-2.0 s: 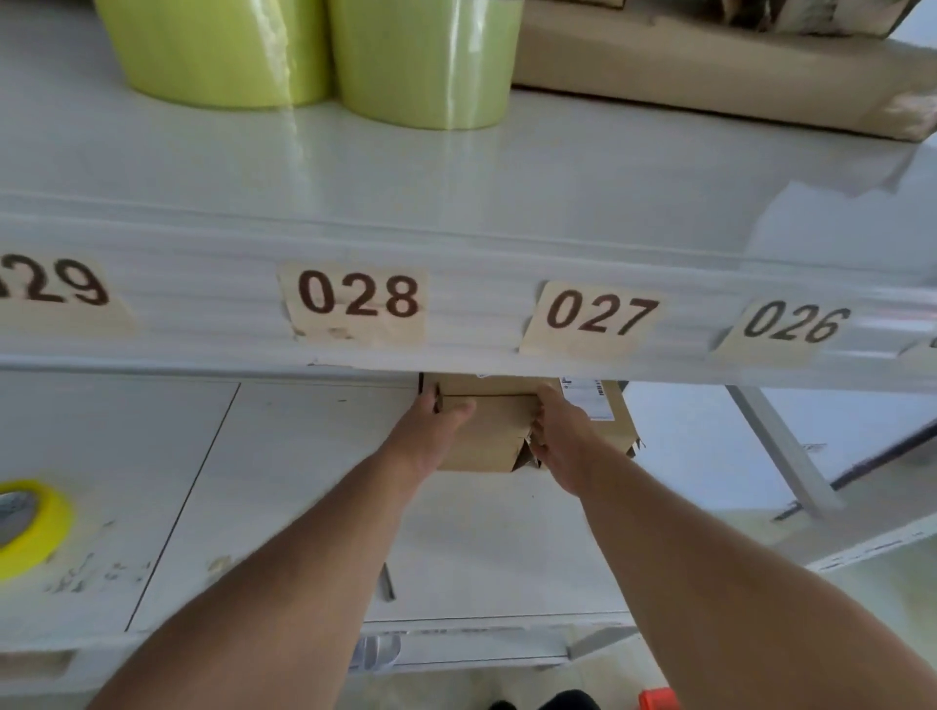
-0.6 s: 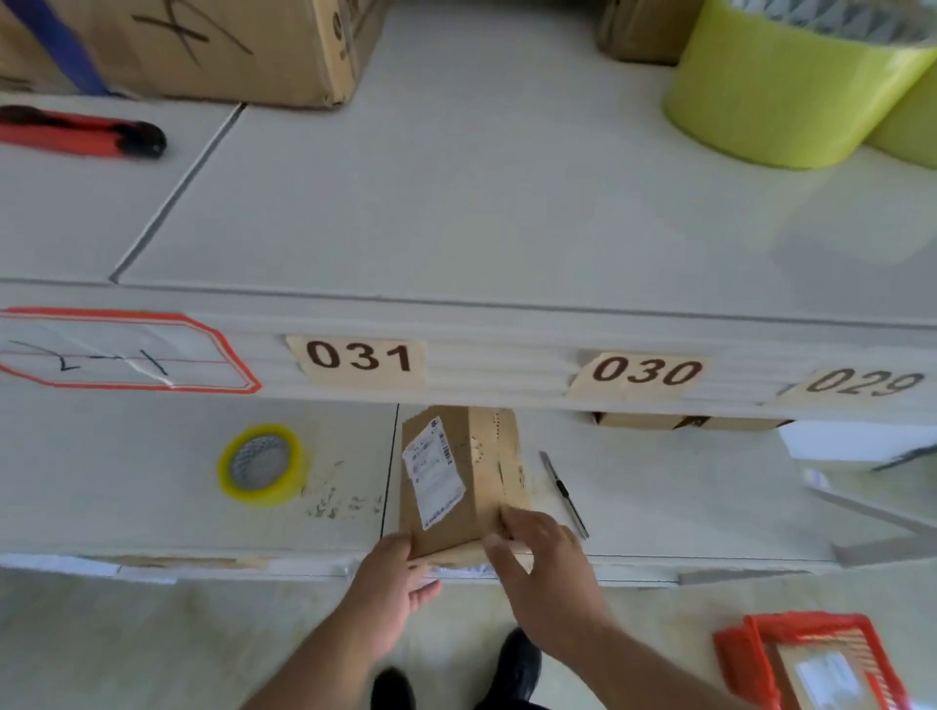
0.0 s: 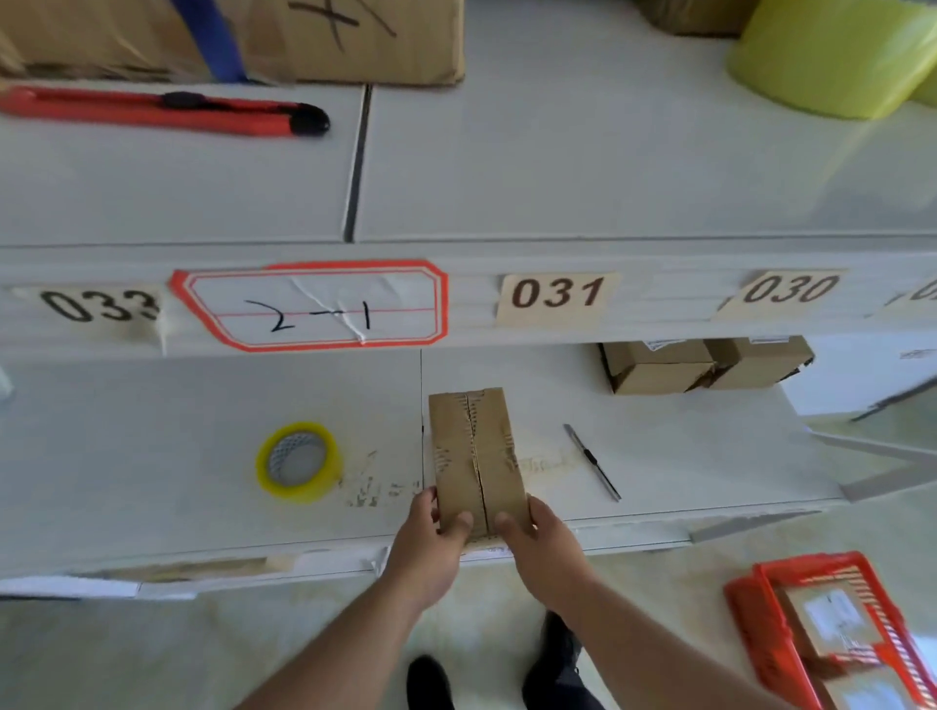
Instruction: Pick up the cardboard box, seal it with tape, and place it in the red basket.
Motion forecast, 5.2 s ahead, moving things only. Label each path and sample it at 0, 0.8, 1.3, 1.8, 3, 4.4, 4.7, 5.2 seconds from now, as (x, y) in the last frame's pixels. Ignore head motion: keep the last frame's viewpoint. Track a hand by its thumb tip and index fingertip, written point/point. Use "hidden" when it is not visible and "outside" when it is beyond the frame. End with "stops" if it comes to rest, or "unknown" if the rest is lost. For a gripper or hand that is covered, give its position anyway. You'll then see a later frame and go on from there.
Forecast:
narrow yellow tape roll: (299, 461) (299, 461) (296, 461) (379, 460) (482, 499) (604, 491) (613, 443) (596, 450)
left hand: (464, 510)/(448, 488) (462, 521)/(462, 503) (308, 499)/(300, 464) (373, 473)/(377, 465) (418, 491)/(423, 510) (381, 471)/(387, 485) (391, 454)/(398, 465) (388, 465)/(397, 473)
right hand: (500, 512)/(500, 503) (522, 524)/(537, 503) (547, 522)/(562, 502) (393, 509)/(398, 489) (476, 511)/(503, 510) (549, 500)/(608, 483) (543, 429)/(602, 431) (528, 437)/(568, 429)

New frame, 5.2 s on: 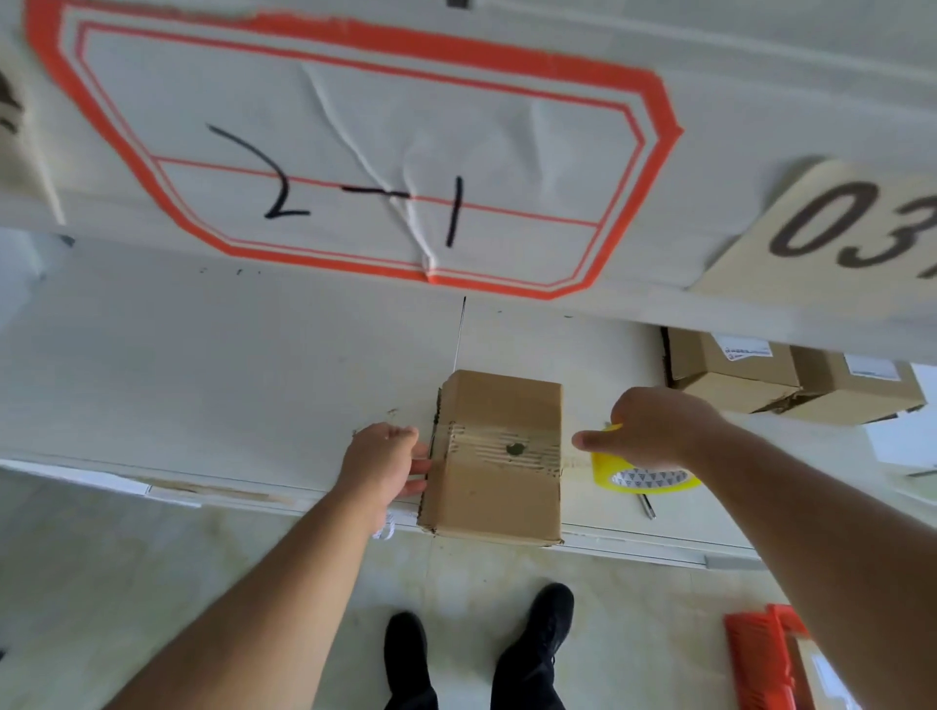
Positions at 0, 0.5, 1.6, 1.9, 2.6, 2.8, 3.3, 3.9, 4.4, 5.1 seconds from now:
small cardboard box with shipping label: (495, 458) (495, 458) (514, 462) (519, 462) (471, 452) (465, 450) (450, 434) (471, 429) stops
narrow yellow tape roll: (644, 461) (630, 473) (633, 486) (634, 486) (577, 465) (533, 443) (473, 426) (555, 447) (551, 457) (595, 484)
left hand: (408, 429)/(416, 439) (416, 437)/(425, 456) (475, 472)/(452, 441) (472, 468)/(457, 426) (411, 461)/(431, 455) (406, 453)/(423, 451) (489, 507)/(413, 412) (486, 505)/(427, 403) (502, 483)/(454, 390) (497, 479)/(449, 390)
right hand: (572, 432)/(616, 431) (566, 442)/(607, 442) (569, 451)/(607, 455) (570, 451)/(612, 459) (512, 432)/(543, 431) (484, 412)/(517, 424) (408, 376)/(455, 376) (488, 411)/(531, 404) (493, 409)/(531, 416) (525, 438)/(581, 461)

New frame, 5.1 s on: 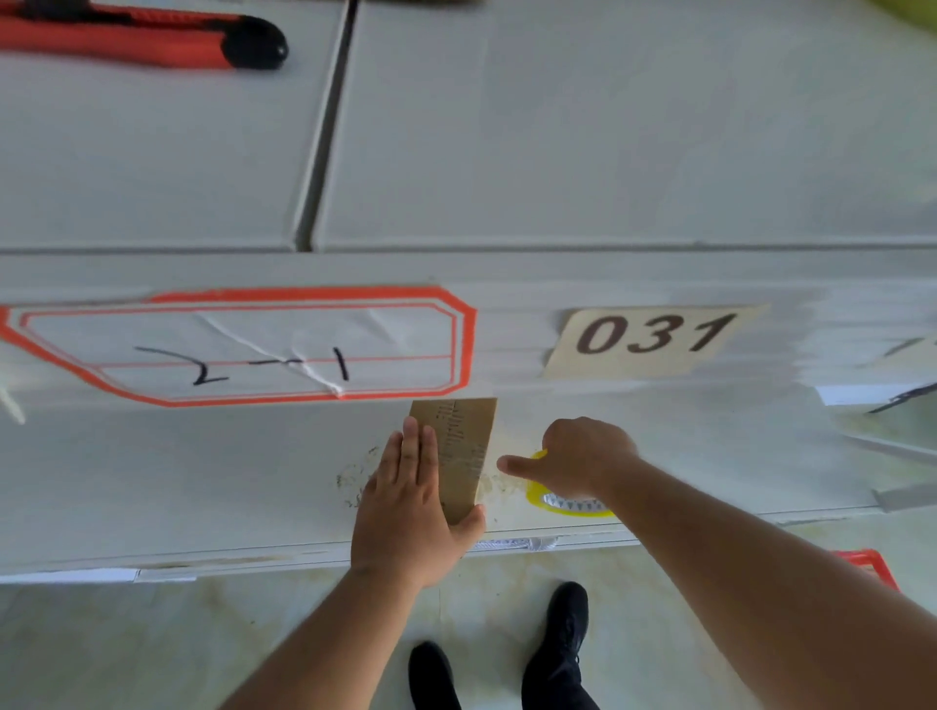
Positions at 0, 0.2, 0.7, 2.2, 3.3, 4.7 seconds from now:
small cardboard box with shipping label: (448, 460) (449, 464) (469, 473) (479, 478) (442, 472) (426, 464)
narrow yellow tape roll: (572, 487) (564, 506) (511, 459) (585, 495) (464, 455) (554, 494)
left hand: (480, 501)/(420, 424) (483, 505)/(423, 423) (438, 496)/(442, 474) (498, 481)/(437, 441) (491, 498)/(387, 435) (464, 493)/(370, 432)
right hand: (500, 456)/(556, 467) (488, 456)/(545, 485) (471, 432)/(503, 444) (524, 467)/(569, 471) (399, 420)/(454, 427) (489, 456)/(543, 475)

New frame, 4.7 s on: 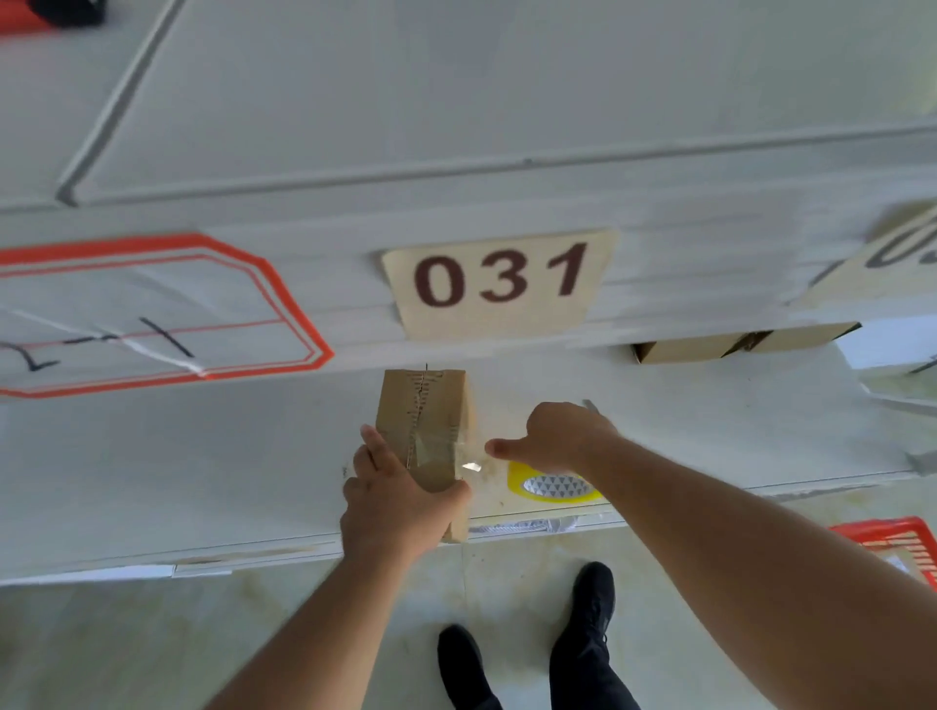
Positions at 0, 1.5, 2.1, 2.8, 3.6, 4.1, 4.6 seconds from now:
small cardboard box with shipping label: (425, 451) (498, 450) stops
narrow yellow tape roll: (555, 474) (456, 466) (454, 477) (453, 470) (452, 468) (453, 471) (425, 487)
slim black and silver knife: (590, 405) (590, 405) (629, 432) (538, 404) (550, 398) hidden hidden
left hand: (461, 478)/(365, 422) (464, 373)/(463, 406) (477, 425)/(472, 402) (473, 419)/(483, 427) (467, 416)/(477, 415) (473, 420)/(478, 418) (432, 431)/(450, 420)
right hand: (486, 439)/(543, 456) (465, 389)/(490, 461) (625, 446)/(633, 449) (521, 398)/(522, 417) (542, 395)/(552, 416) (566, 366)/(570, 359) (457, 389)/(486, 414)

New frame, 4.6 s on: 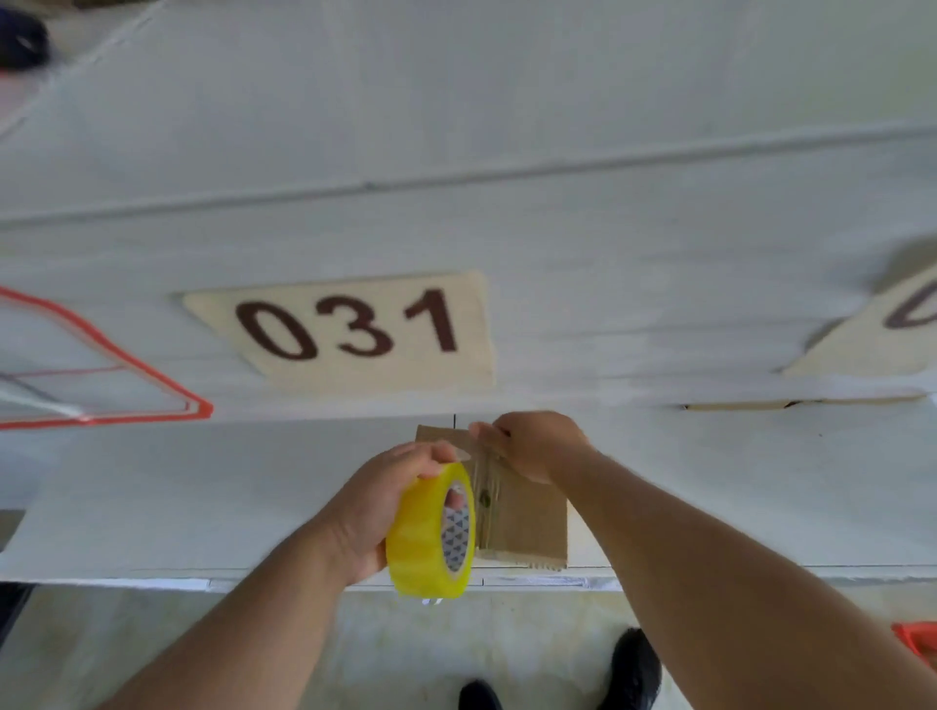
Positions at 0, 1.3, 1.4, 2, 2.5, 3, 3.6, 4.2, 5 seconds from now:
narrow yellow tape roll: (432, 531) (458, 658) (467, 707) outside outside outside outside outside outside
left hand: (443, 471)/(464, 460) (462, 534)/(443, 446) (475, 549)/(451, 447) (602, 624)/(593, 575) (628, 619)/(602, 548) (663, 626)/(661, 580) (721, 698)/(670, 582) (693, 653)/(678, 595) (501, 552)/(513, 580)
right hand: (480, 426)/(510, 454) (464, 560)/(462, 515) (454, 609)/(506, 504) outside/(614, 651) outside/(655, 630) outside/(706, 705) outside outside outside/(679, 601)

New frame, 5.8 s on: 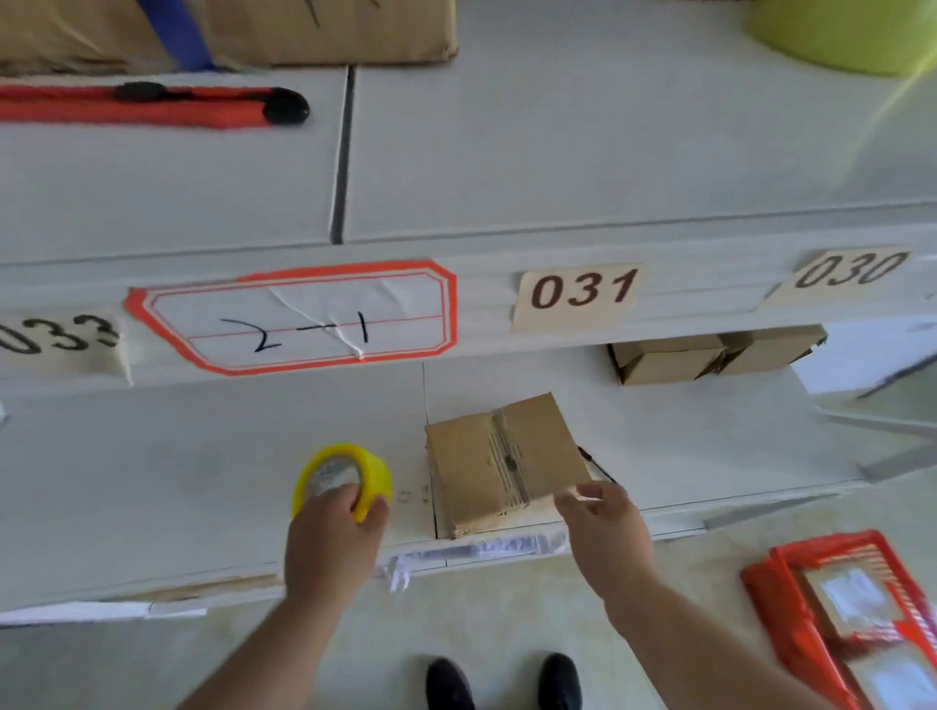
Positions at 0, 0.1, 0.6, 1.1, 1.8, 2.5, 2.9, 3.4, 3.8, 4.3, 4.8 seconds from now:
small cardboard box with shipping label: (505, 464) (505, 464) (510, 465) (502, 484) (498, 483) (513, 464) (505, 472) (513, 467) (507, 476) (502, 466) (513, 458)
narrow yellow tape roll: (341, 487) (317, 484) stops
left hand: (379, 500)/(360, 524) (353, 503)/(336, 504) (463, 448)/(442, 447) (445, 447)/(424, 469) (452, 458)/(459, 487) (473, 429)/(442, 425) (471, 432)/(447, 427) (474, 504)/(489, 497) (475, 471)/(474, 479) (471, 484)/(481, 487) (479, 449)/(478, 452)
right hand: (563, 492)/(569, 497) (559, 502)/(578, 498) (545, 492)/(534, 501) (498, 506)/(497, 465) (488, 452)/(541, 431) (487, 520)/(493, 475) (503, 451)/(536, 411) (491, 504)/(488, 459) (499, 493)/(509, 455) (517, 466)/(515, 423) (488, 510)/(518, 437)

